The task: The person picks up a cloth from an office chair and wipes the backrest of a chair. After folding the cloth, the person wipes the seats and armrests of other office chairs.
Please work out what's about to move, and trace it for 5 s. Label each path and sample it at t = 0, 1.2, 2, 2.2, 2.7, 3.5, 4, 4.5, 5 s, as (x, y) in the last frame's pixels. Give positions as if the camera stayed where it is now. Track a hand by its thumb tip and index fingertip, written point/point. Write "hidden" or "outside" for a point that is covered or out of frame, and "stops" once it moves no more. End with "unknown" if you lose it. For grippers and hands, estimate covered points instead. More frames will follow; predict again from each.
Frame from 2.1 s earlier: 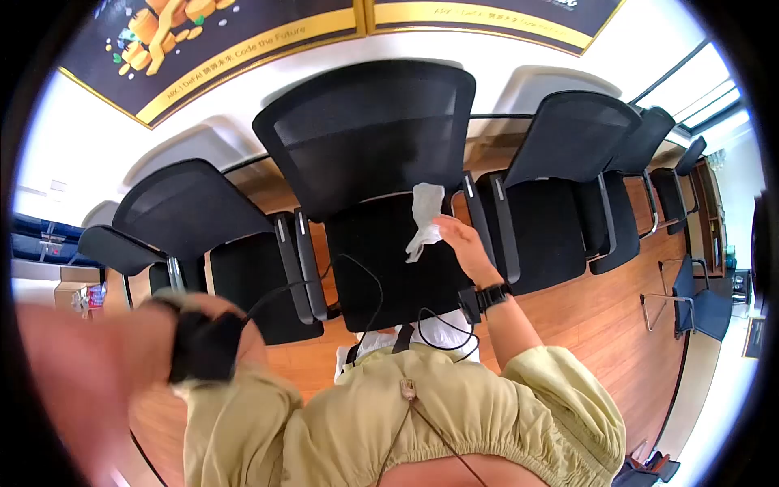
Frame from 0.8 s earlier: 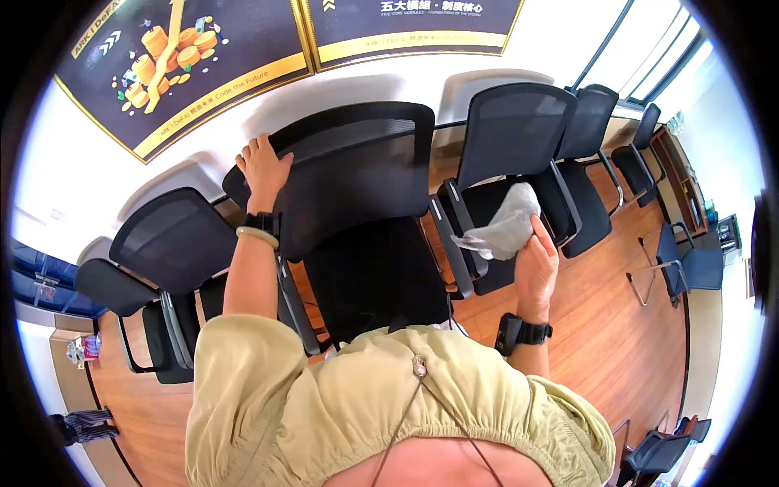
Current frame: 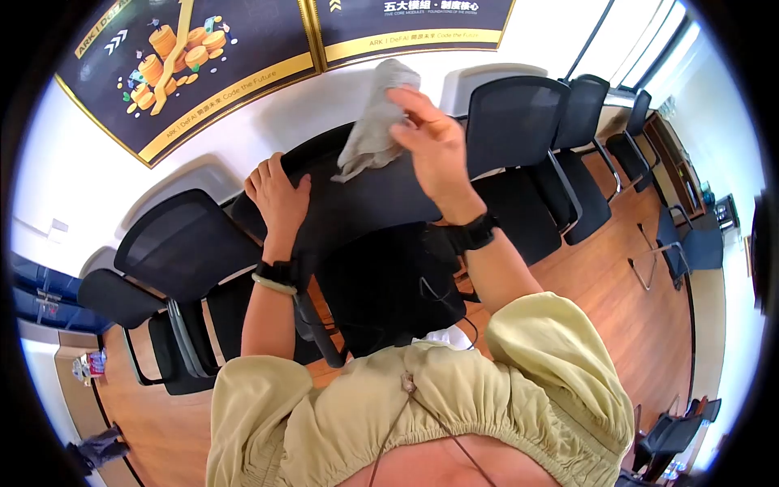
light grey cloth: (375, 122) (451, 168) (448, 166) (446, 164) (445, 161) (442, 161) (438, 159) (456, 173) (465, 191)
black mesh-back office chair: (365, 225) (387, 243) (383, 240) (380, 237) (377, 237) (374, 241) (370, 245) (375, 253) (365, 279)
left hand: (303, 178)/(280, 154) (308, 213)/(284, 184) (305, 210)/(282, 181) unknown
right hand: (395, 131)/(392, 98) (463, 150)/(469, 128) (461, 147)/(466, 126) (460, 146)/(466, 124) (458, 144)/(463, 122) (454, 143)/(460, 122) (450, 138)/(456, 120) (467, 153)/(472, 131) (466, 213)/(470, 186)

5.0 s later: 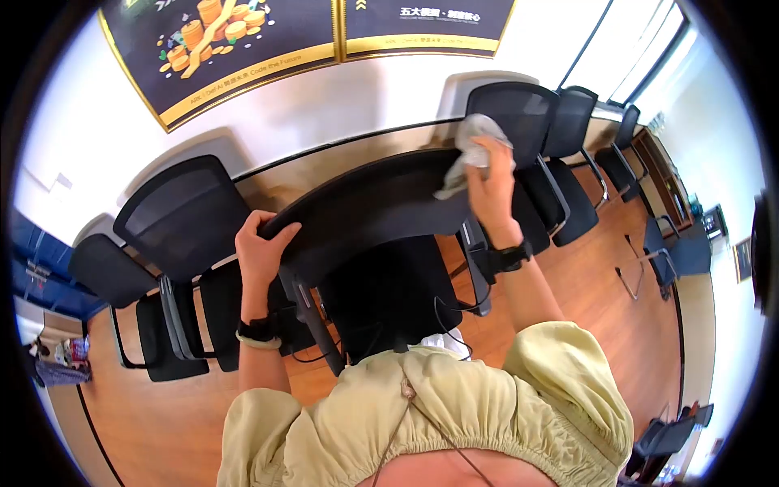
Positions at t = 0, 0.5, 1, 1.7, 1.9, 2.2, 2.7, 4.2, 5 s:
light grey cloth: (471, 146) (400, 181) (527, 195) (311, 242) (329, 233) (454, 200) (499, 192) (462, 238) (534, 211)
black mesh-back office chair: (375, 241) (398, 252) (405, 249) (384, 262) (391, 255) (388, 267) (407, 256) (443, 260) (452, 263)
left hand: (293, 224)/(278, 223) (295, 236)/(279, 236) (294, 240)/(278, 241) (277, 257)/(263, 247) (283, 262)/(271, 247) (290, 260)/(275, 250) (334, 208)/(309, 197) (384, 217)/(347, 229) (389, 217)/(349, 230)
right hand: (472, 166)/(476, 140) (413, 201)/(386, 190) (544, 187)/(556, 174) (274, 280)/(245, 278) (305, 264)/(270, 263) (477, 194)/(461, 164) (511, 176)/(509, 157) (467, 232)/(484, 226) (546, 207)/(557, 187)

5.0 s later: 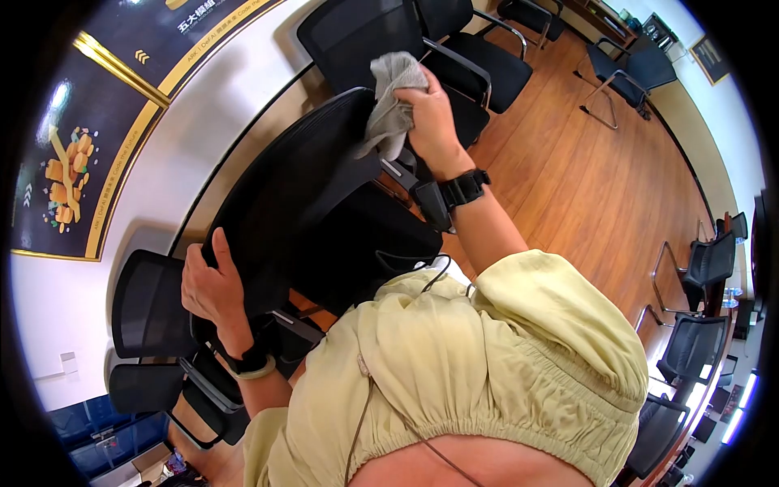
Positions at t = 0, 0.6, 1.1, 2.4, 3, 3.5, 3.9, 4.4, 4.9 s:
light grey cloth: (389, 103) (353, 92) (374, 105) (382, 192) (421, 126) (308, 222) (284, 220) (302, 263) (225, 294)
black mesh-back office chair: (319, 219) (318, 220) (315, 215) (358, 216) (341, 221) (298, 267) (294, 286) (295, 228) (312, 264)
left hand: (219, 228)/(207, 258) (220, 231)/(208, 262) (239, 246)/(220, 268) (311, 304)/(283, 317) (287, 297)/(263, 299) (294, 338)/(256, 299) (307, 256)/(293, 172) (273, 304)/(287, 253) (201, 294)/(206, 277)
right hand: (399, 91)/(403, 62) (375, 107)/(351, 81) (393, 117)/(369, 90) (400, 177)/(389, 195) (456, 109)/(409, 123) (331, 202)/(285, 216) (306, 227)/(248, 189) (371, 122)/(380, 141) (394, 136)/(396, 152)

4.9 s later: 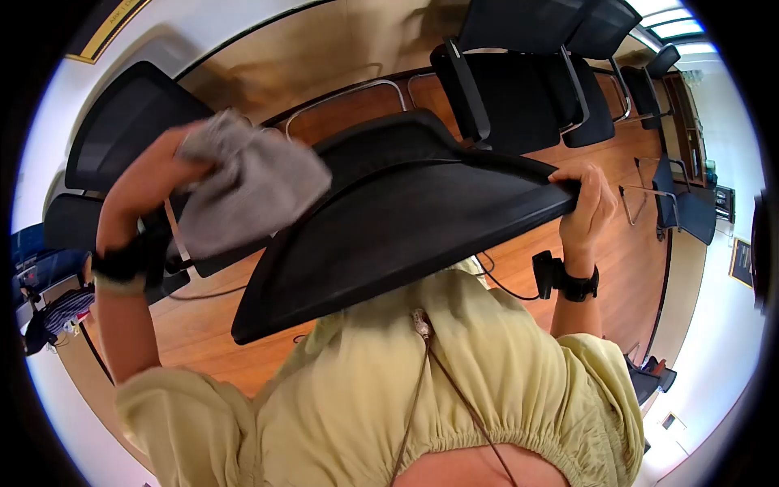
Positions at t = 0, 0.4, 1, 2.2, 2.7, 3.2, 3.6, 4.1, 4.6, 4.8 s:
light grey cloth: (250, 183) (422, 141) (310, 194) (434, 174) (313, 242) (471, 180) (442, 247) (415, 204) (459, 179) (457, 186)
black mesh-back office chair: (389, 207) (435, 203) (431, 201) (440, 210) (443, 211) (457, 217) (455, 208) (441, 229) (453, 217) (447, 218)
left hand: (213, 168)/(232, 145) (405, 134)/(427, 125) (288, 213)/(307, 211) (405, 196)/(438, 179) (323, 230)/(317, 229) (457, 191)/(475, 185) (407, 265)/(465, 255) (424, 206)/(432, 203) (440, 192)/(456, 189) (445, 193)/(469, 190)
right hand: (585, 173)/(564, 178) (587, 195)/(569, 192) (600, 190)/(571, 186) (594, 194)/(574, 191) (593, 200)/(576, 195) (586, 200)/(578, 199) (605, 215)/(574, 204) (586, 210)/(575, 204) (603, 212)/(574, 200) (596, 209)/(574, 200)

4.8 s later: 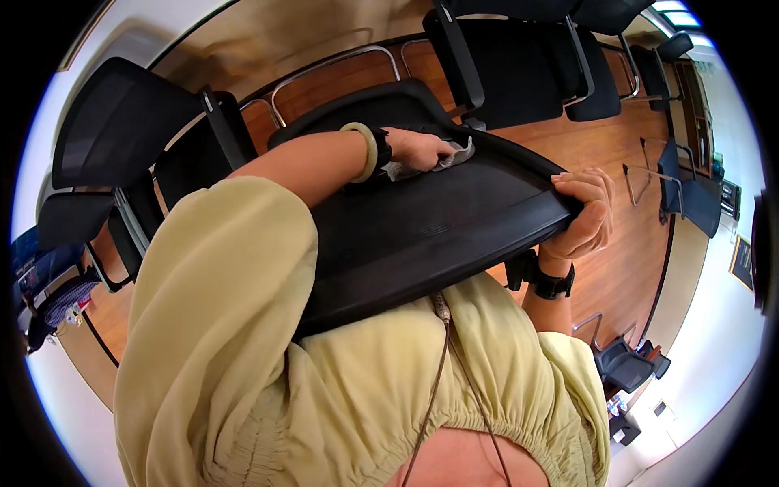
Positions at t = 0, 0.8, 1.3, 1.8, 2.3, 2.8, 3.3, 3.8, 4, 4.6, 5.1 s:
light grey cloth: (438, 158) (355, 175) (424, 162) (394, 233) (313, 203) (293, 214) (372, 212) (300, 199) (253, 73) (246, 135) (228, 20)
black mesh-back office chair: (408, 201) (377, 210) (387, 213) (399, 190) (366, 221) (364, 220) (372, 220) (389, 196) (376, 192) (379, 126) (355, 68)
left hand: (424, 166)/(452, 162) (334, 192)/(356, 183) (413, 165)/(437, 164) (377, 247)/(448, 231) (312, 215)/(326, 191) (285, 228)/(298, 202) (387, 238)/(406, 214) (299, 202)/(318, 193) (213, 97)/(239, 84) (270, 51)/(228, 13) outside
right hand: (589, 199)/(564, 184) (577, 178)/(568, 174) (584, 193)/(563, 182) (599, 213)/(568, 194) (587, 202)/(566, 195) (580, 186)/(568, 185) (592, 187)/(575, 180) (604, 188)/(579, 184) (590, 128)/(572, 142) outside (527, 158)/(542, 144)

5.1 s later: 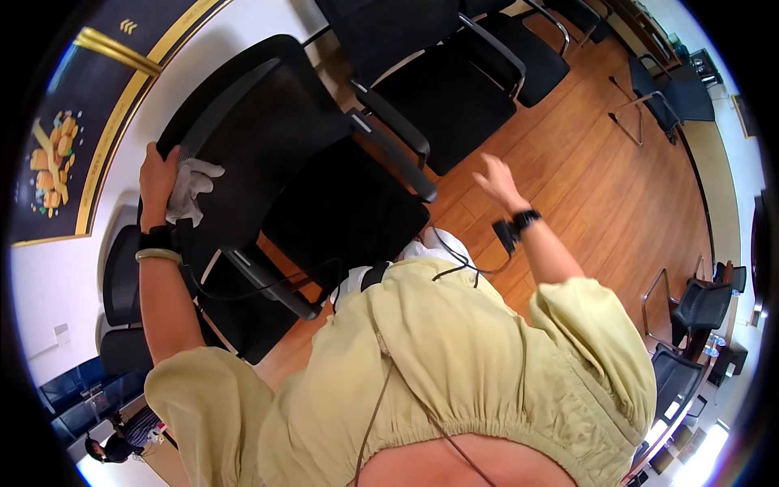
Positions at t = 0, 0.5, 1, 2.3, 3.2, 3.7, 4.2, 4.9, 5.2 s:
light grey cloth: (191, 187) (188, 158) (193, 140) (195, 130) (195, 132) (196, 134) (197, 136) (270, 130) (317, 159)
black mesh-back office chair: (292, 183) (289, 164) (264, 163) (270, 153) (281, 155) (281, 154) (271, 144) stops
left hand: (175, 146)/(159, 146) (175, 124)/(162, 124) (178, 114)/(164, 111) (181, 106)/(167, 103) (179, 109)/(164, 105) (178, 114)/(164, 107) (179, 116)/(162, 107) (244, 110)/(251, 110) (304, 128)/(318, 133)
right hand: (476, 174)/(483, 153) (515, 280)/(516, 280) (487, 296)/(487, 296) (472, 303)/(470, 302) (474, 305)/(474, 304) (477, 300)/(477, 299) stops

